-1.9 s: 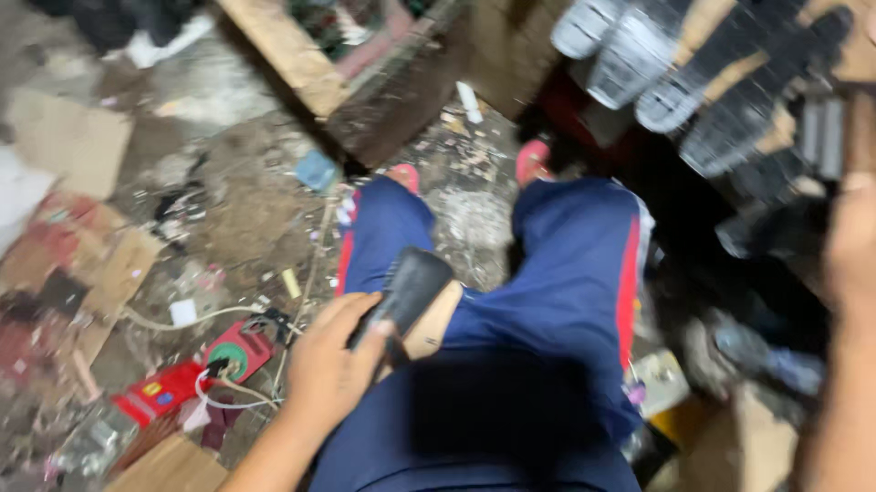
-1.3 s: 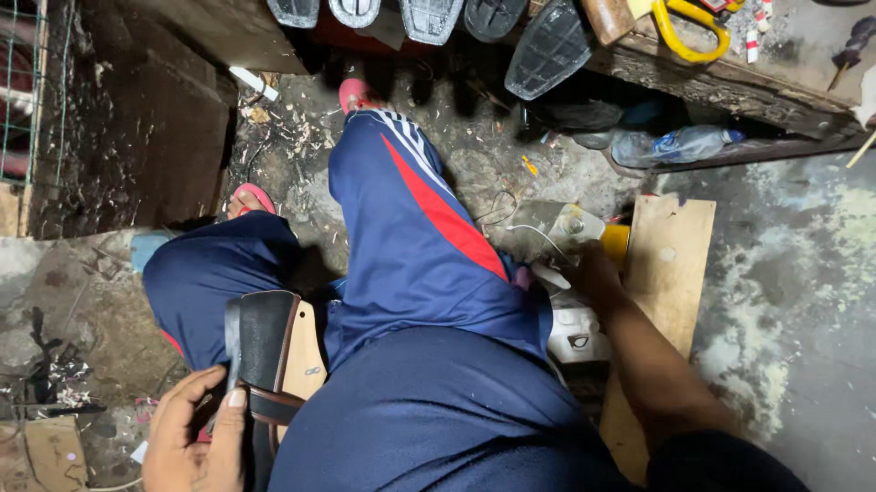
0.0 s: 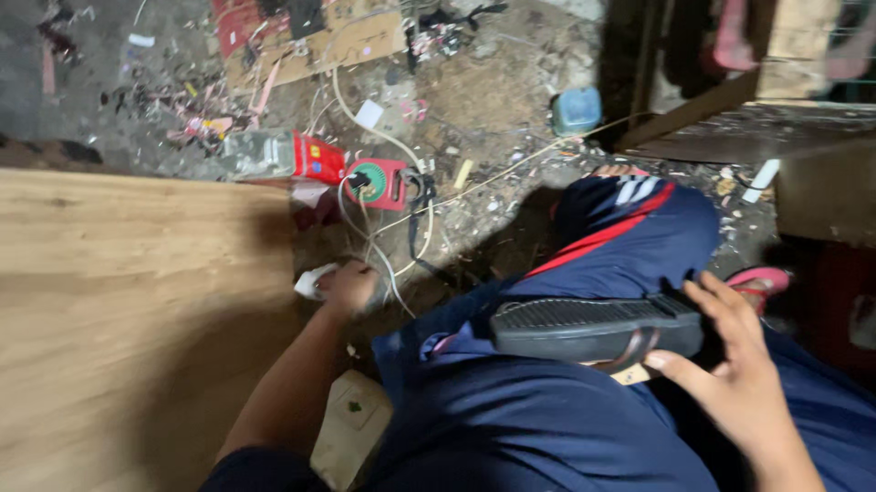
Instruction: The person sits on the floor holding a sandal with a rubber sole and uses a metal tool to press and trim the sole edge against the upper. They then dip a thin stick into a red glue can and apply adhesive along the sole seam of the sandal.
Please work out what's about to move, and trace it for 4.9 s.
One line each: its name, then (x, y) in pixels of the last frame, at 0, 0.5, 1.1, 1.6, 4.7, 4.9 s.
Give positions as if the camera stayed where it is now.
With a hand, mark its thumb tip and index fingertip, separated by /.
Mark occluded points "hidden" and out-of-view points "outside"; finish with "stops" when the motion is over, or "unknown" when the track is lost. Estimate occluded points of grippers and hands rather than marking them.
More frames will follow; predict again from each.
black shoe with brown-trimmed strap on a wooden last: (602, 335) (598, 325) (644, 323) (665, 368) outside outside
red metal glue can: (285, 156) (285, 156) (306, 148) (362, 57) (715, 311) (720, 319)
left hand: (392, 256)/(387, 265) (310, 147)/(288, 136) (292, 94)/(295, 105) outside (686, 319)/(750, 223) (662, 379)/(734, 298)
right hand: (654, 361)/(687, 291) (659, 379)/(692, 320) (634, 384)/(681, 329) (634, 376)/(658, 336) outside outside

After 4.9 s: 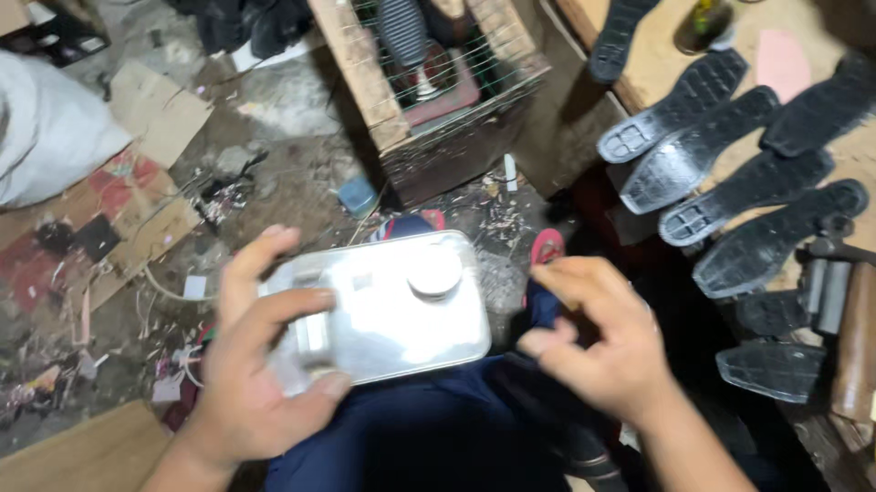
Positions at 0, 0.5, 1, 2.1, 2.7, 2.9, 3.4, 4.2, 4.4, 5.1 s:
black shoe with brown-trimmed strap on a wooden last: (561, 417) (561, 417) (561, 417) (561, 417) (561, 417) (561, 417) (577, 434) (574, 439) (593, 410) (449, 186)
red metal glue can: (372, 312) (413, 354) (368, 324) (351, 315) (353, 313) (351, 313) (360, 310) (365, 307) (354, 306) (316, 309)
round metal screw cap: (434, 273) (486, 307) (760, 207) (753, 228) stops
thin wooden stick: (739, 209) (454, 322) (771, 176) (599, 332) (617, 347) (615, 395) (610, 433) (631, 424) (637, 422) (512, 180)
left hand: (340, 379)/(322, 301) (382, 424)/(354, 286) (335, 404)/(319, 271) (381, 395)/(414, 301) (387, 398)/(422, 293) (385, 397)/(421, 290) (384, 394)/(423, 291) (377, 390)/(403, 282) (364, 349)/(385, 284) (331, 218)/(335, 167)
right hand: (543, 334)/(551, 275) (466, 344)/(475, 285) (731, 205)/(781, 178) (561, 321)/(553, 305) (607, 364)/(600, 340) (598, 434)/(612, 403) (589, 488)/(608, 436) outside/(614, 470) (614, 477)/(619, 432) (495, 238)/(474, 210)

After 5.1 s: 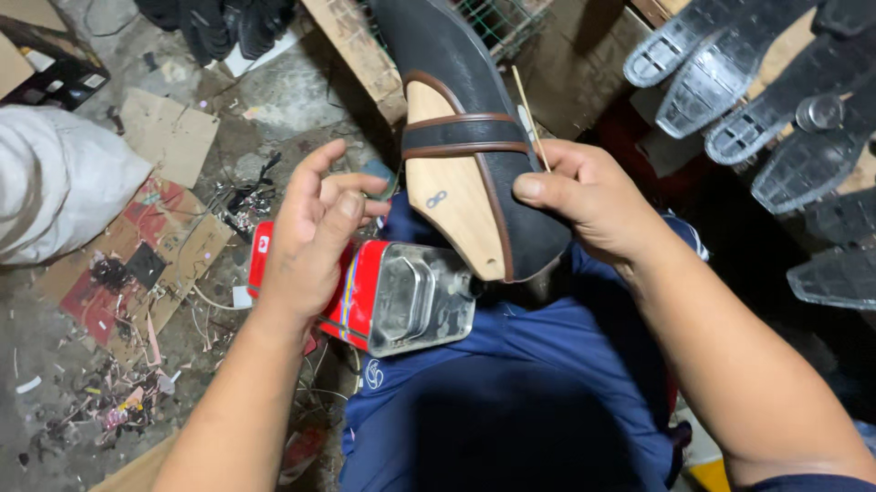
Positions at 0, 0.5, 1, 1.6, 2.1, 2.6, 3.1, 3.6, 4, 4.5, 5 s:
black shoe with brown-trimmed strap on a wooden last: (468, 137) (397, 124) (303, 187) (291, 187) (297, 186) (300, 184) (297, 185) (296, 183) (306, 180) (339, 181) (316, 182)
thin wooden stick: (531, 123) (492, 90) (570, 204) (651, 322) (576, 293) (554, 292) (584, 282) (608, 280) (614, 255) (666, 147) (553, 96)
left hand: (352, 200)/(345, 149) (368, 207)/(342, 135) (315, 213)/(321, 170) (314, 217)/(310, 175) (336, 210)/(337, 182) (337, 210)/(339, 181) (321, 211)/(325, 175) (302, 206)/(315, 170) (287, 196)/(329, 166) (339, 183)/(366, 163) (345, 186)/(375, 165)
right hand: (523, 188)/(495, 164) (474, 179)/(453, 118) (436, 139)/(416, 99) (580, 306)/(572, 297) (518, 297)/(518, 281) (508, 294)/(509, 281) (518, 289)/(521, 275) (540, 294)/(541, 282) (552, 293)/(556, 286) (656, 175)/(648, 174) (482, 138)/(490, 117)

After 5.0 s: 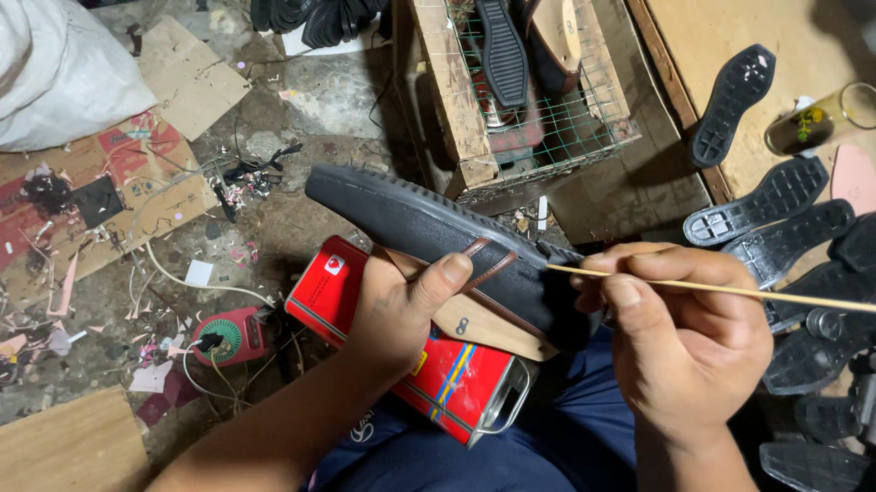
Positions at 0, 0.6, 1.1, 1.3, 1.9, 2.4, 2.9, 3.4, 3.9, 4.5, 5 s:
black shoe with brown-trimmed strap on a wooden last: (452, 257) (449, 254) (446, 254) (446, 254) (446, 254) (446, 255) (444, 256) (448, 252) (446, 254) (445, 245) (423, 241)
thin wooden stick: (719, 288) (701, 295) (699, 315) (699, 319) (697, 344) (692, 364) (684, 369) (690, 349) (683, 356) (718, 399) (664, 450)
left hand: (460, 261)/(481, 245) (460, 264)/(475, 244) (462, 267)/(477, 245) (463, 267)/(474, 245) (464, 270)/(478, 249) (463, 275)/(479, 253) (464, 276)/(485, 257) (467, 271)/(489, 252) (468, 274)/(490, 255) (456, 255)/(471, 234) (424, 248)/(441, 234)
right hand: (626, 285)/(644, 272) (600, 286)/(615, 272) (592, 290)/(608, 274) (594, 290)/(607, 274) (580, 299)/(596, 283) (561, 300)/(587, 285) (551, 293)/(573, 282) (576, 303)/(590, 283) (559, 294)/(567, 276) (637, 372)/(657, 359) (578, 421)/(580, 408)

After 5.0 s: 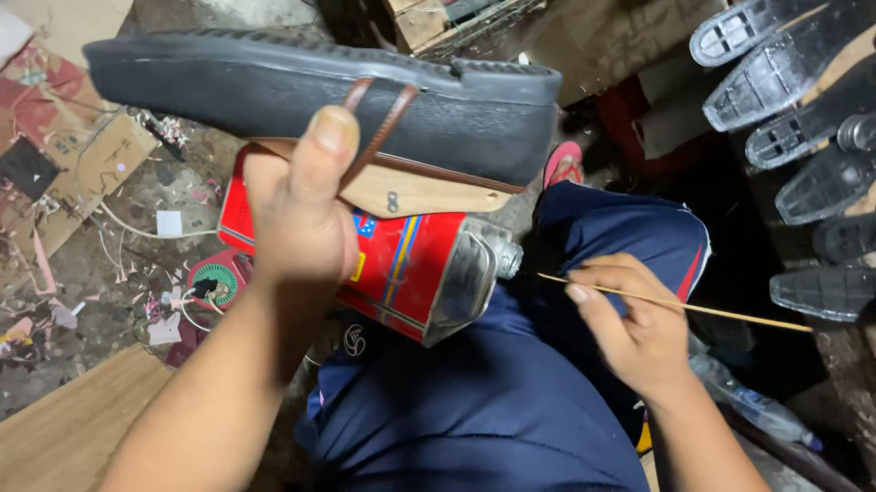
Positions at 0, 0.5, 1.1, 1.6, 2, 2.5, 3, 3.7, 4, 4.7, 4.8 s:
black shoe with brown-trimmed strap on a wooden last: (335, 112) (348, 113) (336, 112) (340, 114) (341, 115) (342, 113) (396, 120) (365, 124) stops
thin wooden stick: (673, 303) (612, 290) (638, 290) (605, 295) (624, 290) (643, 290) (782, 270) (683, 149) (680, 150) (679, 178) (678, 180)
left hand: (335, 120)/(363, 100) (348, 130)/(368, 90) (330, 126)/(352, 84) (337, 128)/(368, 96) (337, 130)/(362, 92) (338, 125)/(374, 95) (402, 142)/(427, 111) (394, 148)/(420, 119) (397, 149)/(425, 120) (392, 148)/(420, 118) (389, 146)/(418, 116)
right hand: (577, 292)/(579, 278) (538, 276)/(539, 265) (551, 280)/(554, 269) (534, 277)/(533, 265) (543, 276)/(542, 264) (554, 283)/(555, 272) (705, 286)/(713, 273) (548, 136)/(563, 115) (549, 140)/(554, 115) (539, 149)/(556, 116) (542, 150)/(554, 118)

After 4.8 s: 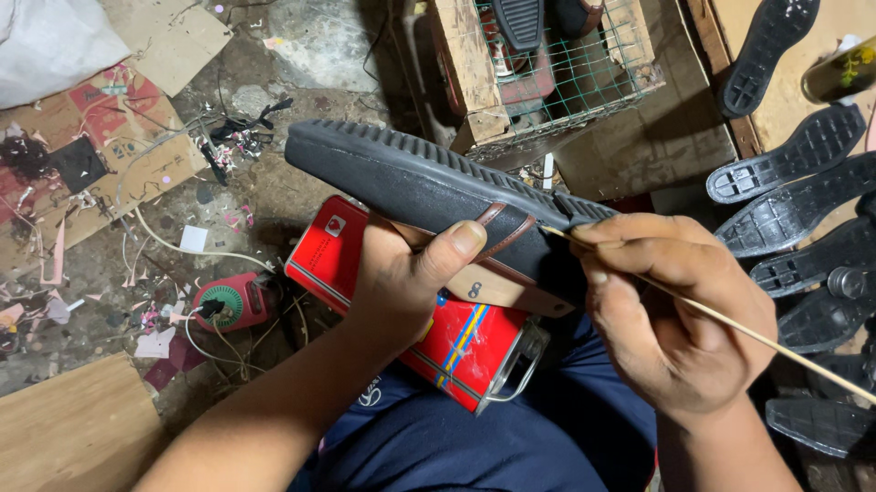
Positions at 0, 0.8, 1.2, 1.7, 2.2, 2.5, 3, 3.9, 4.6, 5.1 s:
black shoe with brown-trimmed strap on a wooden last: (449, 212) (450, 211) (449, 211) (450, 205) (449, 200) (430, 201) (436, 203) (443, 205) (467, 208) (460, 207)
thin wooden stick: (714, 316) (711, 349) (707, 348) (635, 364) (744, 408) (688, 426) (606, 412) (620, 397) (790, 416) (747, 301)
left hand: (471, 235)/(494, 213) (474, 235)/(497, 213) (472, 234)/(494, 211) (474, 236)/(494, 216) (454, 221)/(472, 193) (437, 221)/(450, 190) (447, 226)/(459, 199) (461, 230)/(466, 207) (478, 225)/(494, 204) (485, 231)/(504, 210)
right hand: (602, 266)/(618, 246) (573, 269)/(604, 251) (571, 273)/(605, 254) (558, 258)/(582, 258) (658, 367)/(690, 344) (594, 380)/(603, 374) (550, 370)/(556, 360) (556, 363)/(563, 358) (730, 417)/(764, 406) (614, 260)/(640, 251)

